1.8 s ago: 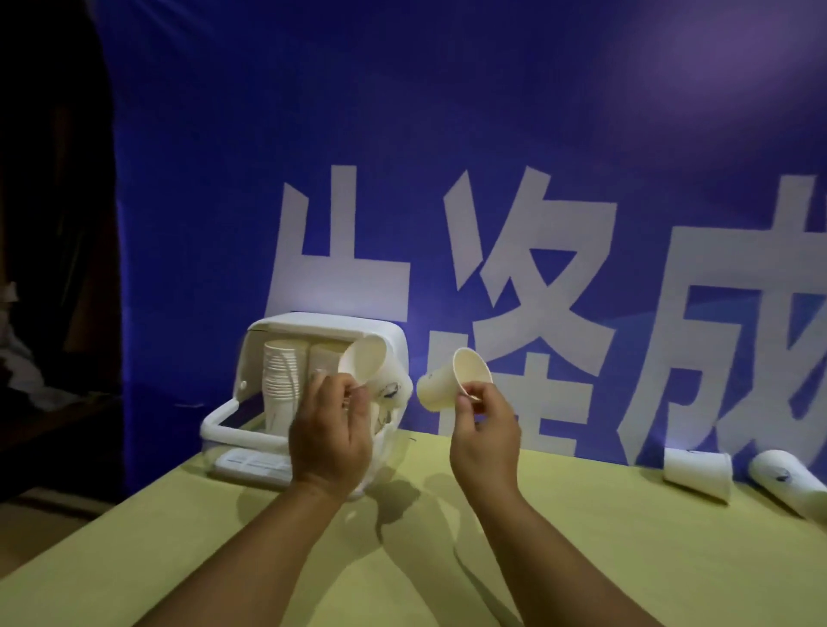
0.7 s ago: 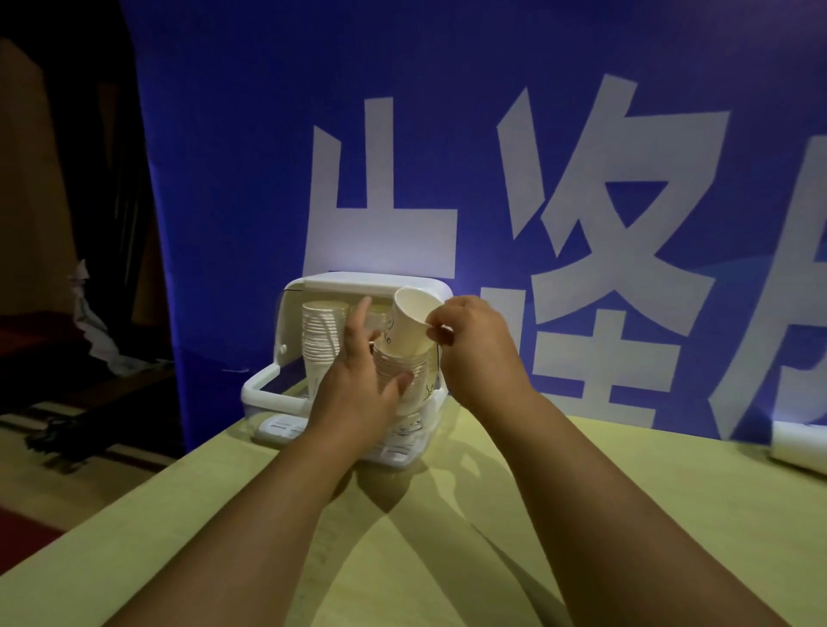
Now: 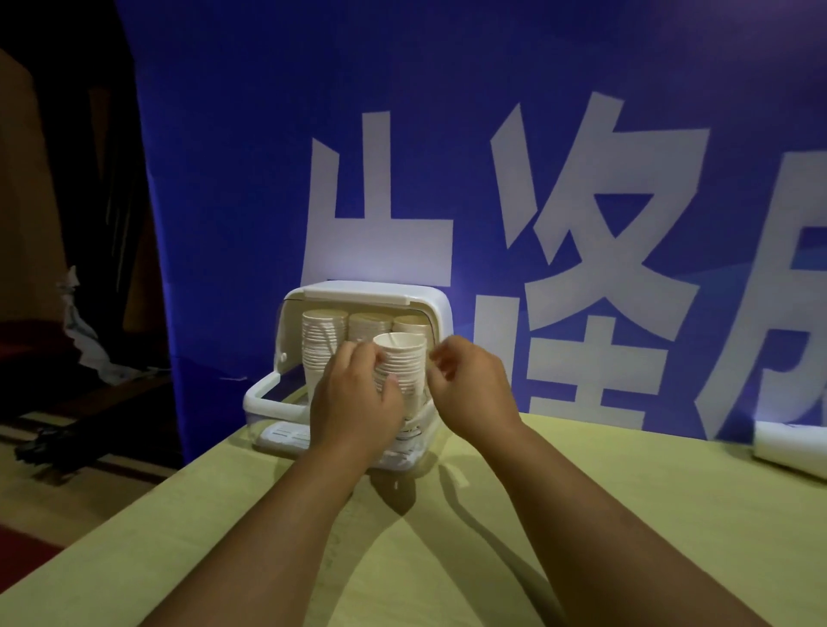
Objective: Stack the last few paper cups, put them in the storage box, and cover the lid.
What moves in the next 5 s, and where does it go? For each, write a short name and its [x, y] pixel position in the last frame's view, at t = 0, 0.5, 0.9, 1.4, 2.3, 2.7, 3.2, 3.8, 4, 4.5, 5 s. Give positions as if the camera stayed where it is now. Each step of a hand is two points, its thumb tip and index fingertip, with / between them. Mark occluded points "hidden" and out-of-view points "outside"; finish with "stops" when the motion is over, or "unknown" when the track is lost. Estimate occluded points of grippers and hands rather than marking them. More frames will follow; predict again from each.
white paper cup with blue logo: [792, 449] [792, 449] [792, 449] [792, 449] [733, 432] [769, 455] [655, 425] [426, 318] [378, 298] [376, 334] hidden
white paper cup with smiley print: hidden outside outside outside outside outside [771, 409] [511, 309] [470, 278] [450, 277] [405, 344]
left hand: [394, 371]/[387, 358] [645, 471]/[634, 472] outside outside [808, 483]/[768, 408] [786, 477]/[768, 435] [698, 462]/[655, 386] [452, 341]/[413, 316] [383, 320]/[375, 320] [389, 335]/[383, 332] [425, 380]/[374, 307]
right hand: [424, 364]/[429, 349] [692, 440]/[704, 456] outside outside outside outside [784, 424]/outside [513, 314]/[539, 296] [493, 288]/[490, 282] [469, 292]/[463, 286] [410, 353]/[409, 351]

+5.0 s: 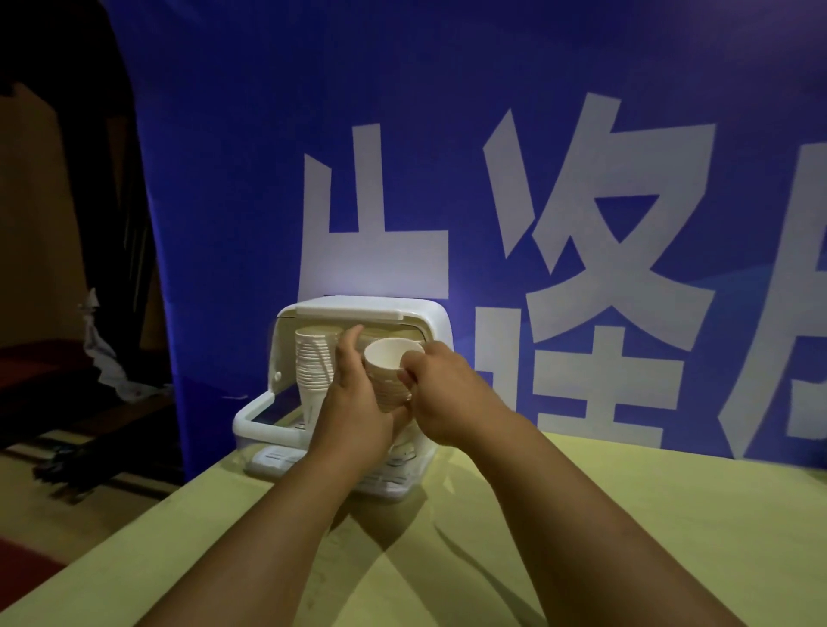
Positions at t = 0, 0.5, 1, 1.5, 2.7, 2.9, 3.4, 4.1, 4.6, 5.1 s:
white paper cup with smiley print: [392, 363] [348, 355] [338, 351] stops
white paper cup with blue logo: outside outside outside outside outside outside outside outside [800, 458] [550, 402]
white paper cup with blue logo: outside outside outside outside outside outside outside outside outside [608, 420]
stack of white paper cups: [390, 398] [348, 385] [338, 382] stops
left hand: [417, 400]/[361, 324] [357, 392]/[328, 341] [327, 382]/[312, 344] [538, 493]/[549, 500] outside outside outside outside outside/[811, 429] [565, 411]/[561, 419]
right hand: [400, 372]/[400, 370] [366, 388]/[361, 348] [359, 391]/[359, 357] [582, 463]/[592, 469] outside outside outside outside outside [628, 409]/[630, 412]

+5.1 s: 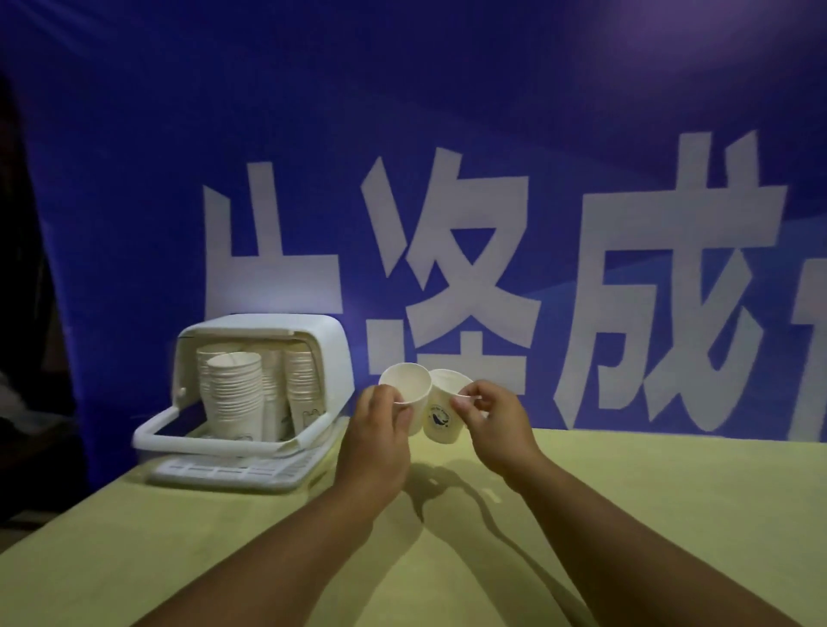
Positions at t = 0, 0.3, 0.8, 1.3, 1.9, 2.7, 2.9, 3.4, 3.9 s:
white paper cup with blue logo: [406, 396] [309, 376] [291, 401] [274, 425] [275, 425] [275, 429] [275, 429] [275, 429] hidden
white paper cup with blue logo: [446, 406] [356, 397] [290, 376] [280, 406] [280, 408] [283, 419] stops
clear storage box lid with white handle: [246, 334] [246, 334] [246, 334] [246, 334] [246, 334] [275, 333] [286, 333] [269, 352] [261, 381]
left hand: [406, 402]/[402, 408] [306, 391]/[305, 396] [278, 412]/[279, 410] [260, 422]/[259, 374] [254, 410]/[256, 387] [249, 364]/[233, 317] [250, 352]/[249, 308] [216, 371]/[225, 349] [229, 411]/[211, 386]
right hand: [454, 396]/[456, 399] [361, 388]/[362, 388] [289, 373]/[287, 370] [282, 404]/[280, 405] [280, 409]/[290, 387] [291, 363]/[305, 320] [297, 368]/[299, 328] [267, 394]/[270, 352] [234, 457]/[255, 386]

